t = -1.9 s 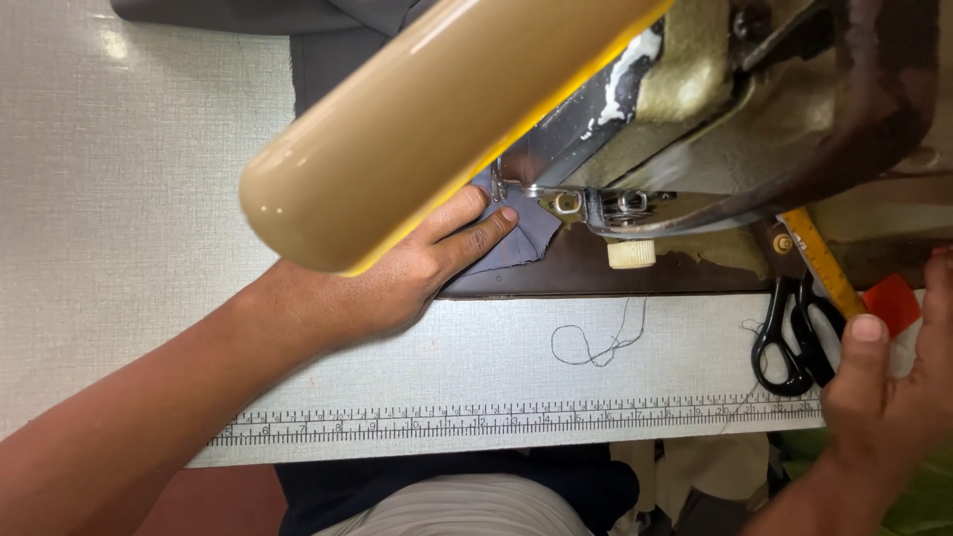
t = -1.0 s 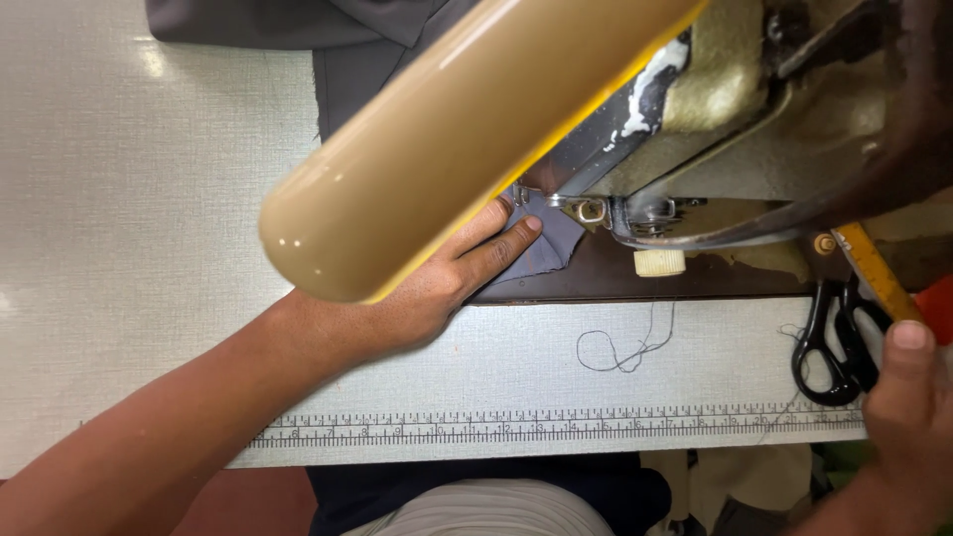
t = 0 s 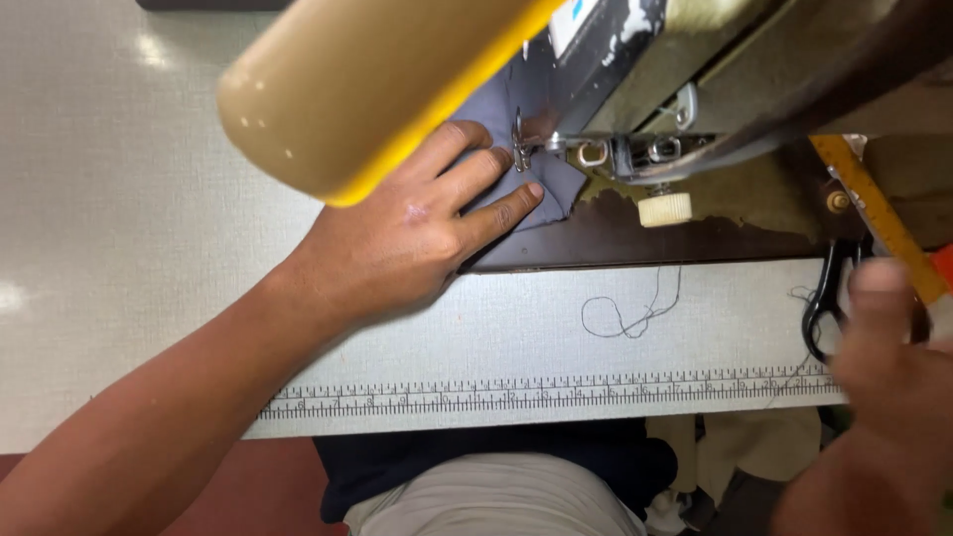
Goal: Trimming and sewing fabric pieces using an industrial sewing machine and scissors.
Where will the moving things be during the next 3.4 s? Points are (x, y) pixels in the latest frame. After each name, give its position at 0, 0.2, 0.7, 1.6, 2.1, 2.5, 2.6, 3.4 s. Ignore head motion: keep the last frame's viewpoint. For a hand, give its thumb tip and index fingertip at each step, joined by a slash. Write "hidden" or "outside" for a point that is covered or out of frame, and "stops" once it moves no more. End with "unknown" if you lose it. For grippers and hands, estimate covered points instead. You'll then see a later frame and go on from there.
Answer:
gray fabric garment piece: (488, 112) (467, 90) (434, 110) (473, 135) (473, 116) (450, 102) (445, 92) (479, 134)
left hand: (481, 196)/(534, 180) (500, 198)/(541, 200) (497, 202)/(489, 204) (467, 191)/(422, 174) (516, 214)/(478, 172) (511, 215)/(475, 174) (510, 215)/(474, 174) (507, 184)/(516, 104)
right hand: (829, 259)/(864, 205) (620, 256)/(610, 212) (547, 292)/(537, 215) (549, 314)/(545, 205) (547, 321)/(540, 219) (552, 321)/(539, 225) (551, 319)/(540, 223) (540, 289)/(537, 197)

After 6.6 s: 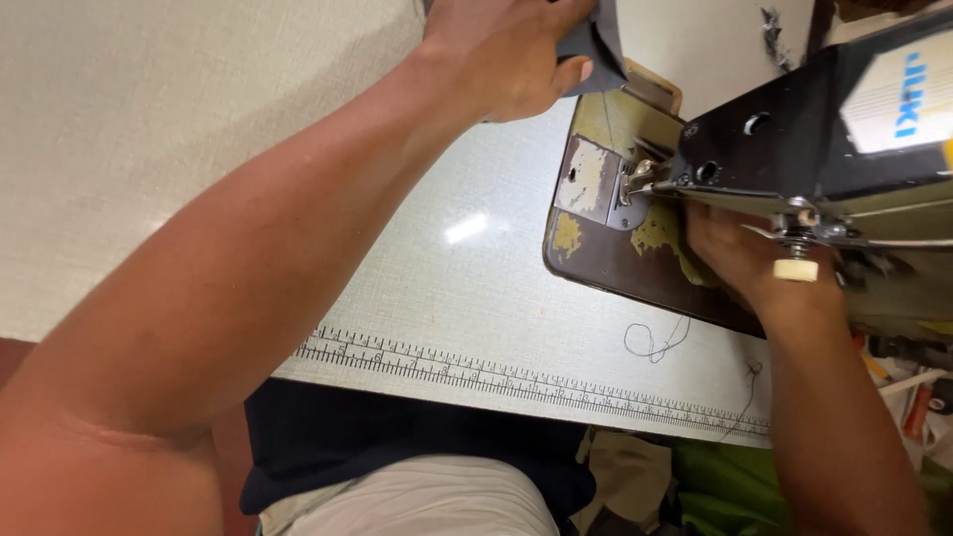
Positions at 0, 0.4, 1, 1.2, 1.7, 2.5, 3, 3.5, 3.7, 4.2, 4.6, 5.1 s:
gray fabric garment piece: (588, 37) (579, 17) (515, 255) (530, 269) (570, 290) (600, 306) (528, 296) (509, 282) (509, 278) (513, 271) (561, 305) (496, 243)
black-handled tailor scissors: hidden (658, 113) (680, 389) (725, 468) (701, 445) (697, 433) (699, 428) (666, 403) (660, 394) (672, 394) (734, 313) (824, 344)
left hand: (589, 65)/(583, 16) (601, 63)/outside (549, 413)/(576, 328) (575, 363)/(597, 333) (601, 364)/(574, 361) (629, 423)/(578, 379) (510, 354)/(516, 318) (459, 304)/(480, 278) (461, 303)/(479, 269) (459, 300)/(479, 272) (601, 494)/(592, 413) (536, 300)/(546, 206)
right hand: (755, 187)/(736, 155) (737, 108)/(712, 114) (674, 381)/(697, 404) (602, 411)/(637, 442) (587, 401)/(628, 430) (592, 379)/(630, 410) (628, 373)/(652, 406) (569, 349)/(594, 370) (565, 344)/(591, 362) (563, 347)/(586, 358) (703, 282)/(719, 294) (760, 288)/(775, 275)

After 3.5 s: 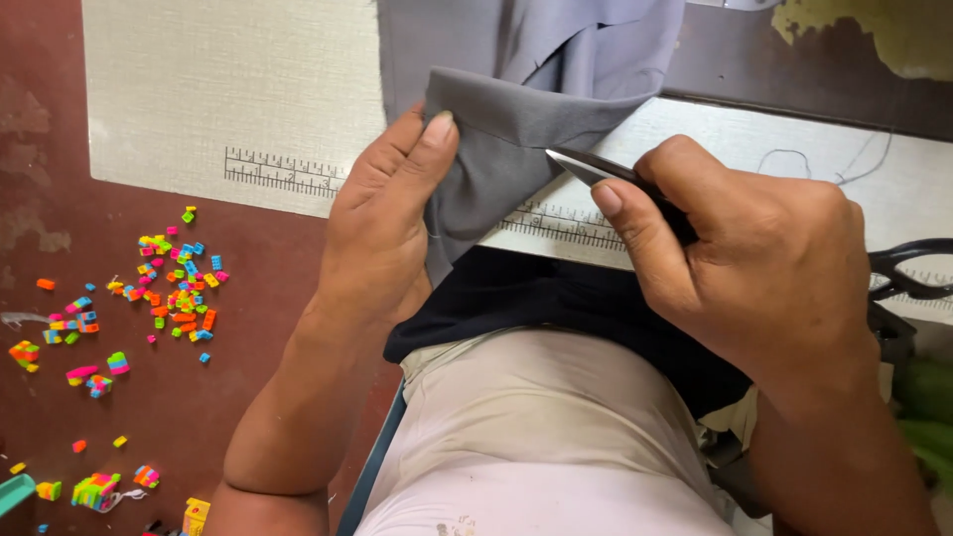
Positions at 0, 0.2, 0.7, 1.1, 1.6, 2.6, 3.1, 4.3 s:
gray fabric garment piece: (514, 89) (515, 85) (519, 74) (544, 87) (490, 39) (530, 31) (546, 76) (536, 88)
black-handled tailor scissors: (737, 223) (722, 208) (735, 202) (947, 100) outside outside stops
left hand: (447, 120)/(484, 93) (448, 118)/(485, 84) (448, 116)/(484, 87) (596, 318)/(618, 239) (554, 110)/outside (652, 173)/(647, 137) (666, 215)/(682, 144) (625, 162)/(639, 153)
right hand: (618, 179)/(659, 205) (610, 171)/(652, 194) (603, 172)/(642, 187) (893, 67)/(929, 84) outside unknown

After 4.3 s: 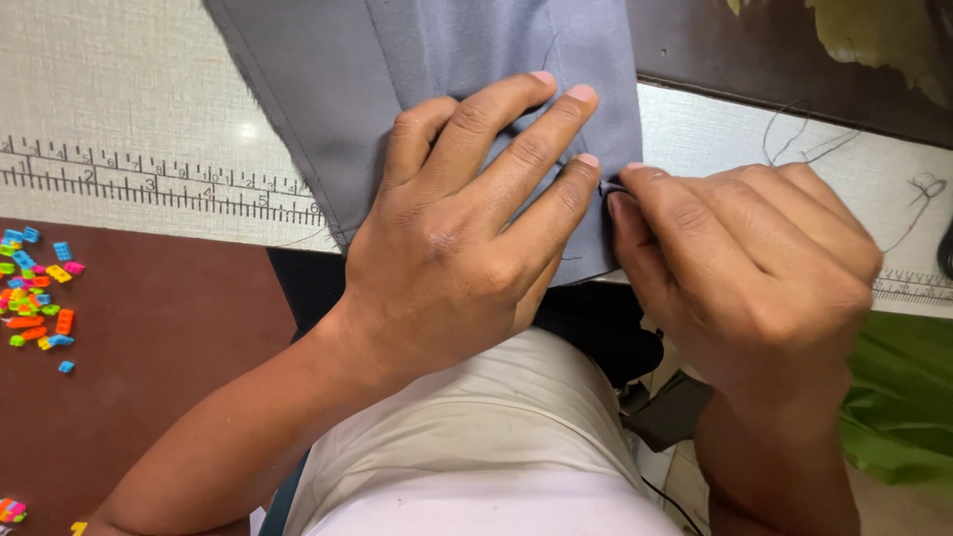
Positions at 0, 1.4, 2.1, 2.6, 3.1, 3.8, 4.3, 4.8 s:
gray fabric garment piece: (447, 74) (435, 76) (452, 75) (482, 80) (499, 99) (501, 105) (515, 100) (514, 97)
left hand: (565, 182)/(579, 166) (560, 168)/(563, 169) (569, 188)/(579, 191) (577, 184)/(599, 172) (587, 175)/(600, 169) (626, 154)/(582, 183) (657, 191)/(612, 170) (633, 171)/(614, 174)
right hand: (625, 170)/(636, 191) (625, 154)/(612, 187) (614, 199)/(611, 206) (620, 238)/(623, 213) (626, 218)/(633, 228) (644, 217)/(642, 223) (620, 245)/(646, 216) (651, 212)/(644, 243)

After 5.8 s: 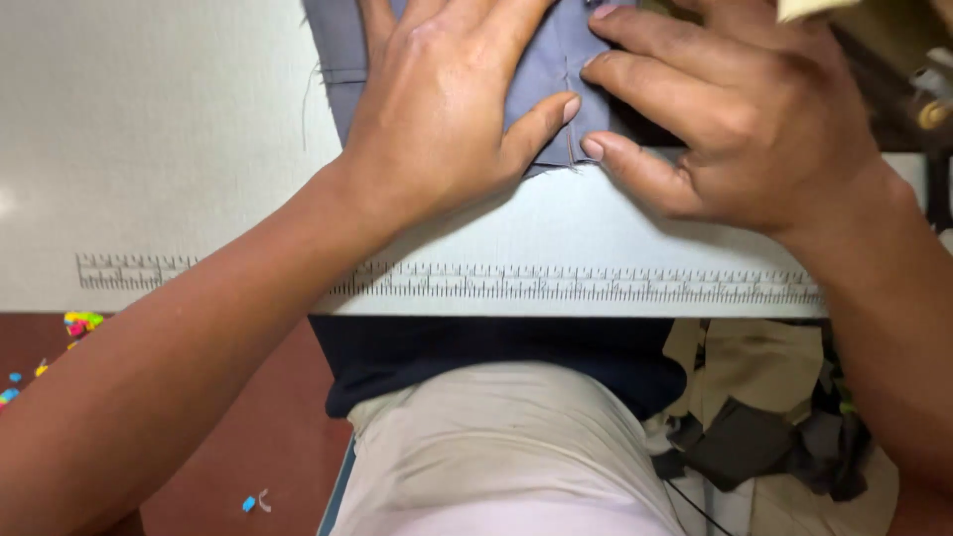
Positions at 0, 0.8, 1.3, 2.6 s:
gray fabric garment piece: (521, 60) outside outside outside
left hand: (573, 101)/outside (586, 29)/outside (582, 61)/outside (522, 60)/(573, 45)
right hand: (580, 133)/(593, 72) (614, 73)/outside (565, 98)/(617, 39) (610, 23)/(600, 23)

